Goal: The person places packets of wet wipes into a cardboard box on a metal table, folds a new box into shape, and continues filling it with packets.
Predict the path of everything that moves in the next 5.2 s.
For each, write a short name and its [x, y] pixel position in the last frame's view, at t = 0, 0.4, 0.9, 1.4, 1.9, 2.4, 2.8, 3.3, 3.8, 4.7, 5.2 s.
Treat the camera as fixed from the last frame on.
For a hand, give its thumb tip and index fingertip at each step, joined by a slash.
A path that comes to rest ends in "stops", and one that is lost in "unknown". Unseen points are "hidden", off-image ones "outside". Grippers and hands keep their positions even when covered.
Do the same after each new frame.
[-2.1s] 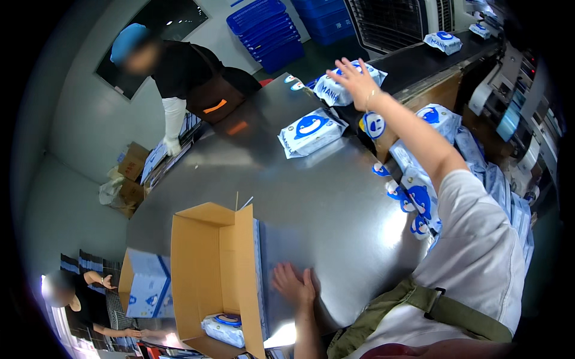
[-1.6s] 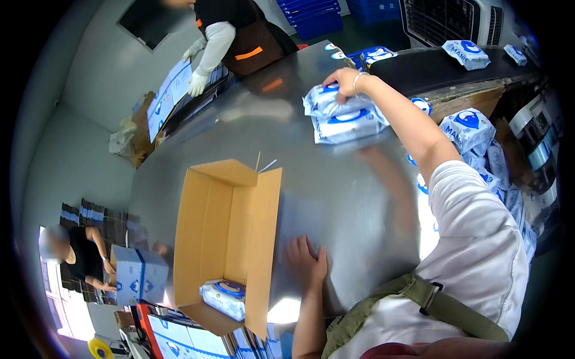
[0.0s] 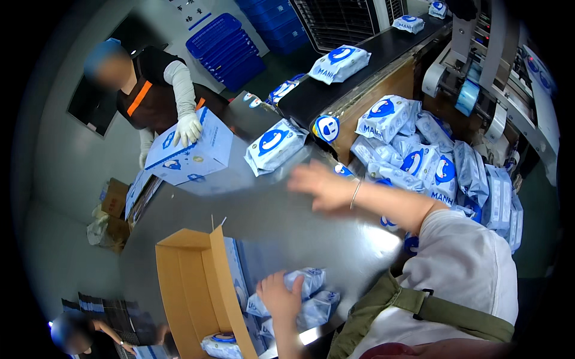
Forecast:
blue printed cardboard box: [208, 296] [208, 296] [208, 296] [208, 296] [208, 296] [208, 296] [228, 309] [228, 321] [150, 342] stops
blue printed cardboard box: hidden hidden hidden hidden hidden hidden hidden outside outside [220, 310] [241, 303]
wet wipes packet: [310, 312] [310, 312] [311, 313] [312, 324] [302, 327] [209, 336] [217, 335] [203, 324] hidden hidden hidden
wet wipes packet: [292, 288] [288, 290] [285, 291] [304, 295] [307, 286] [204, 308] [226, 314] [222, 307] hidden hidden hidden
wet wipes packet: [275, 146] [275, 146] [295, 211] [301, 220] [299, 244] [194, 280] [236, 291] [243, 288] hidden hidden hidden
wet wipes packet: [340, 64] [288, 97] [272, 189] [284, 200] [282, 238] [182, 268] [237, 281] [252, 291] hidden hidden hidden
left hand: [302, 278]/[286, 272] [306, 278]/[290, 274] [310, 275]/[292, 271] [298, 336]/[284, 335] [313, 327]/[292, 321] [208, 323]/[204, 329] [264, 352]/[246, 340] outside outside outside [231, 350]/[205, 328]
right hand: [317, 206]/[291, 188] [311, 96]/[284, 84] [297, 188]/[267, 175] [296, 212]/[281, 192] [311, 204]/[286, 192] [191, 245]/[182, 231] [305, 275]/[287, 265] [294, 301]/[275, 269] [284, 320]/[263, 311] [241, 267]/[257, 242] [237, 265]/[229, 261]

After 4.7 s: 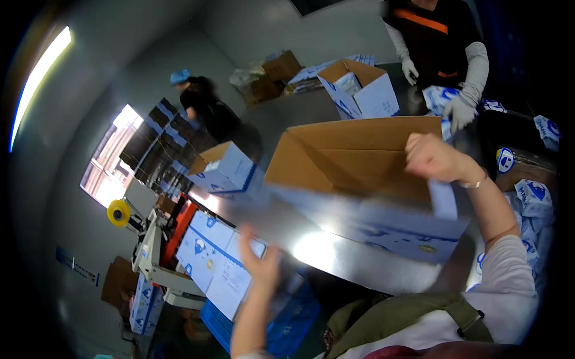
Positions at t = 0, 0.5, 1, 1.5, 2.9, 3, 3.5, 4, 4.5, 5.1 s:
blue printed cardboard box: [364, 184] [370, 198] [386, 190] [380, 181] [391, 214] [379, 210] [337, 194] [352, 189] [362, 178] [334, 171]
wet wipes packet: hidden hidden hidden [547, 129] [547, 129] [547, 129] [547, 129] [446, 159] [384, 132] [304, 215]
left hand: [287, 244]/[265, 228] [309, 223]/[304, 193] [314, 231]/[310, 224] [370, 213]/[364, 187] [329, 217]/[313, 212] [317, 214]/[301, 213] [286, 205]/[274, 208] [299, 197]/[287, 201] [305, 182]/[300, 184] [284, 182]/[277, 172]
right hand: [416, 170]/[431, 169] [401, 171]/[402, 162] [431, 227]/[421, 184] [493, 188]/[508, 155] [421, 243]/[430, 225] [406, 233]/[404, 216] [420, 190]/[403, 166] [462, 185]/[461, 158] [417, 157]/[413, 138] [452, 233]/[459, 212]

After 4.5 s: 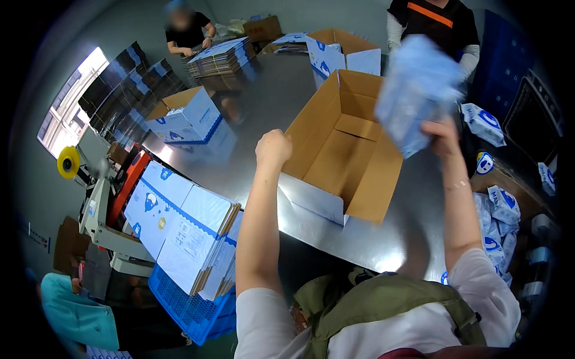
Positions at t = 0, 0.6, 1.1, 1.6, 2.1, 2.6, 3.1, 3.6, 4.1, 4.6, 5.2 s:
blue printed cardboard box: [341, 148] [315, 134] [308, 135] stops
wet wipes packet: [418, 94] [279, 174] stops
wet wipes packet: [483, 124] [483, 124] [483, 124] [483, 124] [447, 200] [420, 213] [424, 215] [418, 208] [392, 222] [376, 239] [366, 187]
wet wipes packet: [546, 178] [546, 178] [506, 118] [461, 106] [417, 213] [408, 189] [415, 193] [404, 190] [396, 195] [394, 215] [402, 168]
wet wipes packet: hidden [523, 125] [523, 125] [523, 125] [523, 125] [523, 125] [523, 125] [523, 125] [458, 127] [437, 157] [440, 142]
wet wipes packet: hidden hidden [560, 165] [560, 165] [560, 165] [560, 165] [560, 165] [492, 119] [453, 121] [437, 140] [455, 128]
left hand: [286, 138]/[279, 141] [263, 135]/[256, 123] [373, 222]/[357, 200] [372, 223]/[358, 202] [375, 257]/[359, 219] [380, 201]/[374, 176] [405, 207]/[405, 180] [416, 211]/[408, 189] [417, 213]/[412, 191] [353, 246]/[343, 233] [374, 206]/[354, 187]
right hand: [418, 133]/[414, 116] [426, 217]/[435, 199] [492, 151]/[492, 123] [451, 130]/[444, 109] [402, 256]/[409, 214] [390, 204]/[379, 170] [446, 169]/[449, 141] [492, 140]/[489, 117] [438, 157]/[432, 129] [428, 166]/[418, 146] [459, 140]/[450, 117]

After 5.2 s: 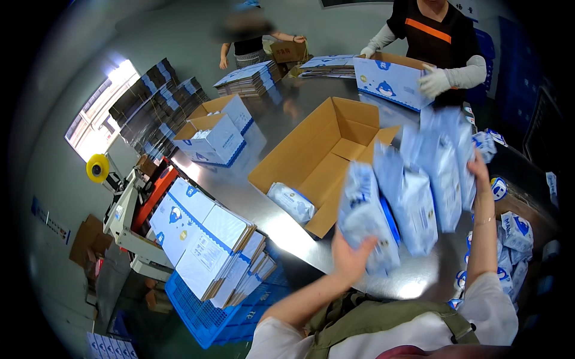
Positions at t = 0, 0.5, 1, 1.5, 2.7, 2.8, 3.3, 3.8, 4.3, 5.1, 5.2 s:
blue printed cardboard box: [319, 166] [324, 160] [319, 161] [246, 126] stops
blue printed cardboard box: hidden hidden [201, 226] [189, 215] [318, 157] [354, 160] [383, 190] [383, 181] [416, 142] [359, 189] [354, 183]
wet wipes packet: [291, 202] [291, 202] [288, 200] [237, 140] hidden hidden hidden hidden hidden hidden hidden
wet wipes packet: [367, 218] [314, 175] [306, 181] [240, 131] hidden hidden hidden hidden hidden hidden hidden
wet wipes packet: [406, 199] [329, 160] [321, 163] [247, 121] hidden hidden hidden hidden hidden hidden hidden
wet wipes packet: [436, 178] [340, 146] [334, 146] [253, 112] hidden hidden hidden hidden hidden hidden hidden
wet wipes packet: [456, 160] [351, 132] [344, 130] [259, 103] hidden hidden hidden hidden hidden hidden hidden
left hand: [374, 237]/[358, 216] [347, 200]/[330, 191] [365, 190]/[360, 172] [211, 185]/[200, 186] [298, 263]/[286, 264] [349, 285]/[342, 283] [281, 237]/[302, 180] [297, 176]/[272, 164] [357, 215]/[357, 196] [283, 186]/[277, 185] [282, 181]/[276, 180]
right hand: [470, 167]/[463, 143] [366, 135]/[365, 124] [416, 231]/[423, 213] [409, 234]/[416, 214] [407, 160]/[397, 147] [419, 141]/[407, 137] [409, 212]/[417, 207] [401, 222]/[402, 176] [415, 243]/[416, 225] [381, 239]/[376, 215] [376, 234]/[372, 208]

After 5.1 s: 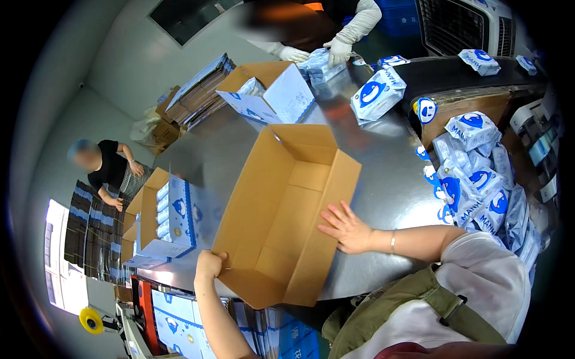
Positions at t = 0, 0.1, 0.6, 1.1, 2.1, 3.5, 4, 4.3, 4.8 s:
blue printed cardboard box: [286, 215] [278, 212] [278, 210] [277, 209] [279, 214] [249, 215] stops
wet wipes packet: [479, 61] [479, 61] [479, 61] [479, 61] [351, 108] [234, 267] stops
wet wipes packet: [526, 65] [526, 65] [526, 65] [526, 65] [526, 65] [526, 65] [362, 183] [378, 269] [365, 250]
wet wipes packet: hidden hidden [506, 56] [506, 56] [506, 56] [383, 76] [355, 154] [370, 235] [337, 229]
left hand: [224, 255]/[220, 256] [221, 252]/[216, 253] [218, 251]/[211, 253] [218, 250]/[210, 255] [221, 240]/[215, 249] [323, 251]/[302, 245] [324, 257]/[306, 248] [339, 278]/[322, 268] [366, 265]/[340, 229]
right hand: [340, 239]/[318, 226] [333, 238]/[310, 222] [334, 233]/[307, 221] [336, 228]/[308, 216] [370, 147]/[363, 117] [403, 89]/[380, 62] [382, 160]/[354, 138] [396, 259]/[368, 237] [355, 236]/[325, 214]

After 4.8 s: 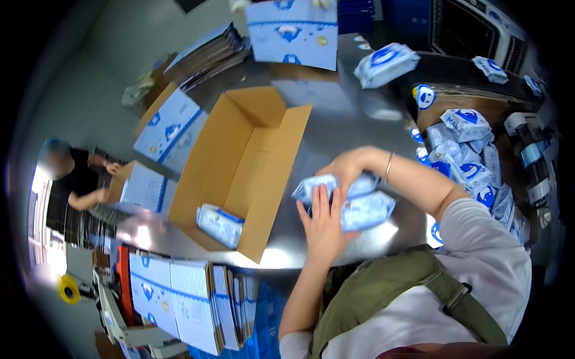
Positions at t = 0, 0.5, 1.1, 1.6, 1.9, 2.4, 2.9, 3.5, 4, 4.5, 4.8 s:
blue printed cardboard box: [238, 171] [238, 171] [238, 171] [238, 171] [238, 171] [238, 171] [238, 171] [244, 188] [188, 176] [109, 157] [109, 157]
blue printed cardboard box: hidden hidden hidden hidden hidden hidden hidden [165, 299] [172, 294] [170, 296] [154, 242]
wet wipes packet: [220, 225] [220, 225] [220, 225] [220, 225] [220, 225] [220, 225] [220, 225] [216, 216] [179, 190] hidden hidden
wet wipes packet: [359, 212] [375, 208] [371, 208] [357, 230] [359, 240] [339, 253] [96, 321] [223, 207] [180, 178] hidden hidden
wet wipes packet: [332, 187] [353, 179] [355, 183] [350, 200] [353, 202] [348, 218] hidden [248, 194] [199, 174] hidden hidden
wet wipes packet: [386, 65] [386, 65] [386, 65] [376, 135] [376, 135] [357, 187] [234, 103] [261, 183] [217, 170] hidden hidden
wet wipes packet: [490, 69] [490, 69] [387, 28] [374, 89] [368, 95] [364, 175] [227, 66] [283, 169] [231, 165] hidden hidden
left hand: [354, 235]/[333, 192] [356, 201]/[321, 178] [359, 199]/[332, 180] [368, 209]/[349, 189] [361, 222]/[342, 196] [340, 244]/[337, 238] [206, 190]/[190, 183] [249, 257]/[242, 237] [185, 313]/[170, 325] [169, 331]/[171, 340] [182, 309]/[179, 308]
right hand: [345, 203]/[316, 180] [389, 145]/[382, 120] [385, 67]/[374, 50] [391, 150]/[369, 122] [382, 132]/[362, 100] [378, 149]/[356, 140] [296, 66]/[278, 44] [374, 203]/[364, 173] [266, 222]/[267, 178] [293, 236]/[278, 217] [282, 177]/[271, 170]

